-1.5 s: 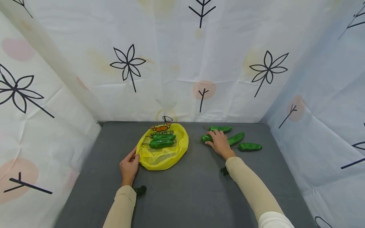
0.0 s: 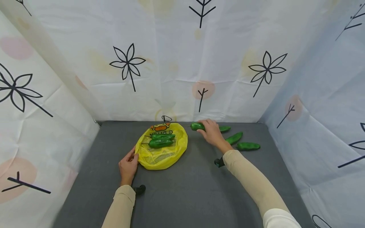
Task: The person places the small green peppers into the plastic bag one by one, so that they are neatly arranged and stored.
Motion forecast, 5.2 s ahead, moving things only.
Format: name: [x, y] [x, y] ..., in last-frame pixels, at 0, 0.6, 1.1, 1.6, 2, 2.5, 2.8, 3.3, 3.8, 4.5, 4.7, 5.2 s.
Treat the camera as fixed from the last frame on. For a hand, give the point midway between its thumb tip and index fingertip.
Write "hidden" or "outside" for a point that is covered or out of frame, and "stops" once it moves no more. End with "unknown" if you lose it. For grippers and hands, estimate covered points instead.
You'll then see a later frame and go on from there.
plump green pepper: [200, 127] [192, 126] [184, 128] [178, 130] [173, 132] [165, 135] [163, 136] [159, 141] [159, 144] [159, 146] [159, 147] [160, 150]
right hand: [197, 127] [189, 125] [182, 127] [176, 130] [171, 133] [164, 135] [162, 136] [157, 141] [156, 144] stops

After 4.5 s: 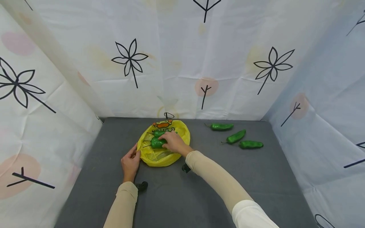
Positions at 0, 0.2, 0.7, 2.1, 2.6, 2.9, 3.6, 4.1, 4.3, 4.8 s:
right hand: [159, 144] [159, 144] [159, 144] [165, 129] [171, 127] [176, 126] unknown

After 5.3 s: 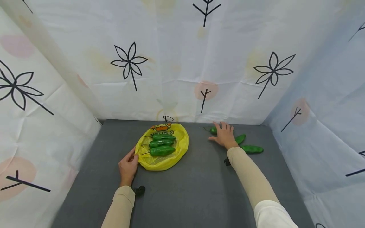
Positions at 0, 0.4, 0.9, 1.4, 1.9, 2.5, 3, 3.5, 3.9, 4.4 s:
slender green pepper: [221, 130] [221, 130] [221, 133] [220, 134] [216, 132] [212, 131] [204, 131] [195, 131] [189, 130] [180, 130]
right hand: [211, 130] [213, 130] [216, 134] [214, 135] [211, 132] [208, 129] [201, 131] [193, 131] [187, 130] [179, 130]

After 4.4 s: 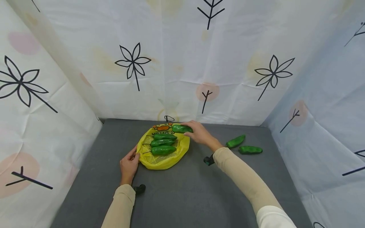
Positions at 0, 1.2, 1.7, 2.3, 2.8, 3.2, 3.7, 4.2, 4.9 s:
slender green pepper: [182, 129] [166, 134] [164, 136] stops
right hand: [181, 129] [170, 133] [165, 135] [163, 136] [164, 136] [164, 137] [165, 134] [166, 131] [172, 134]

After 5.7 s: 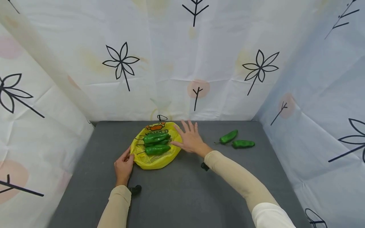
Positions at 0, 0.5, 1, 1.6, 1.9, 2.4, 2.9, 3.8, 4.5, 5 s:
curved green pepper: [228, 137] [228, 137] [228, 137] [228, 137] [228, 137] [228, 137] [228, 137] [226, 138] [215, 135] [210, 132]
right hand: [172, 134] [178, 135] [186, 136] unknown

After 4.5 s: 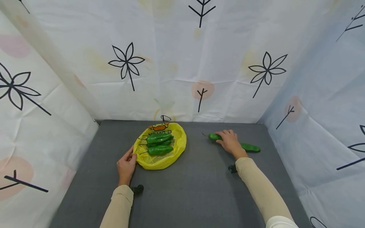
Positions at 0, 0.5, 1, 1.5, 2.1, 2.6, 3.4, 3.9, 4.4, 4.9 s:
curved green pepper: [218, 137] [213, 134] [206, 133] [200, 133] [193, 132] [185, 133] [168, 137] [162, 141] [159, 144] [158, 145]
right hand: [215, 138] [211, 135] [202, 134] [199, 133] [193, 133] [185, 134] [168, 138] [163, 142] [157, 144] [157, 145]

